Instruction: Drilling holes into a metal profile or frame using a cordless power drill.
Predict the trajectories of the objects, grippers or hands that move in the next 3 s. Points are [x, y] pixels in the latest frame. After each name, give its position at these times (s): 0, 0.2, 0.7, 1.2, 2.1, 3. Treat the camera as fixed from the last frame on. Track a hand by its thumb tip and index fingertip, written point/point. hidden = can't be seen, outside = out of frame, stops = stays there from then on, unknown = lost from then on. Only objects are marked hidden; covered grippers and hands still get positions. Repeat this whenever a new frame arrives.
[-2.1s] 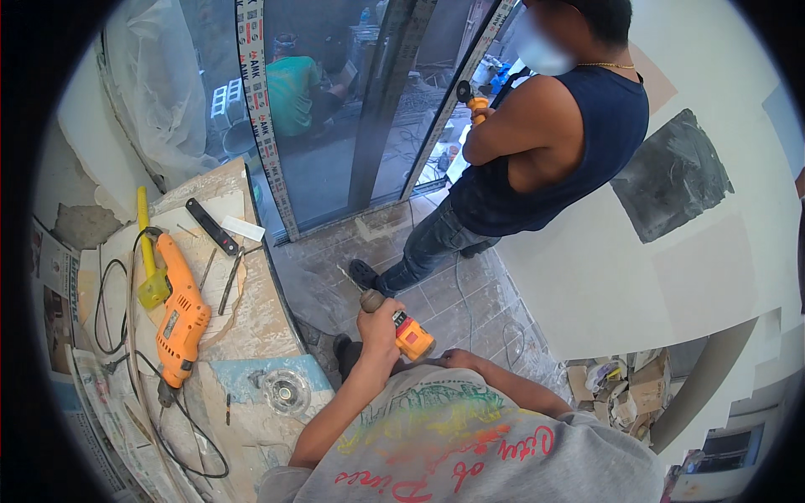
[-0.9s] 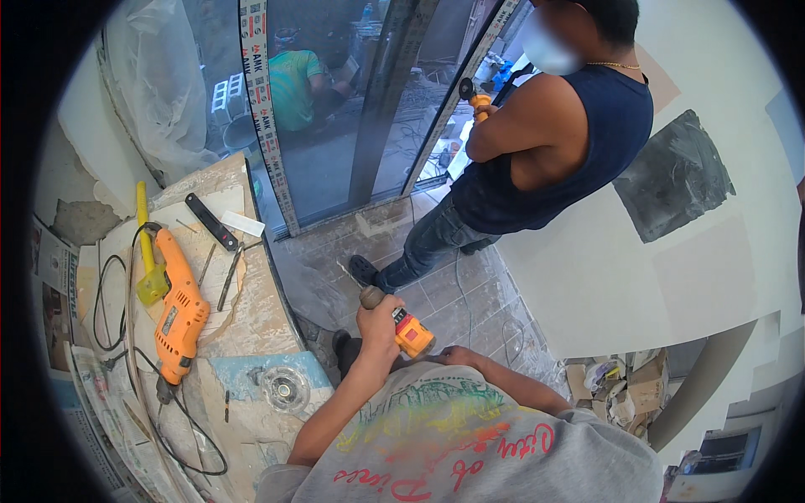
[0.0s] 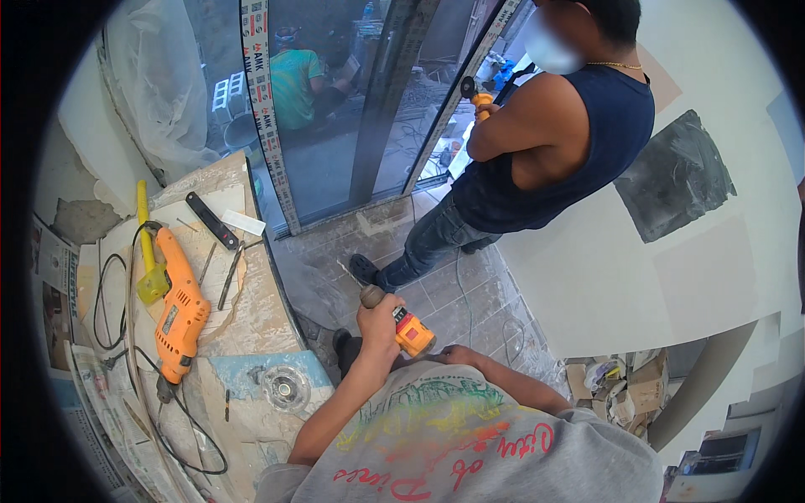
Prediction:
orange cordless drill: [402, 324] [403, 324] [402, 324] [402, 323] [395, 324] [375, 286]
left hand: [397, 297]/[394, 296] [397, 297]/[394, 297] [397, 298]/[393, 296] [397, 296]/[394, 296] [392, 301]/[386, 300] [361, 260]/[366, 264]
right hand: [435, 362]/[439, 361] [435, 360]/[440, 361] [438, 365]/[433, 361] [434, 362]/[438, 360] [424, 356]/[430, 340] [383, 309]/[376, 277]

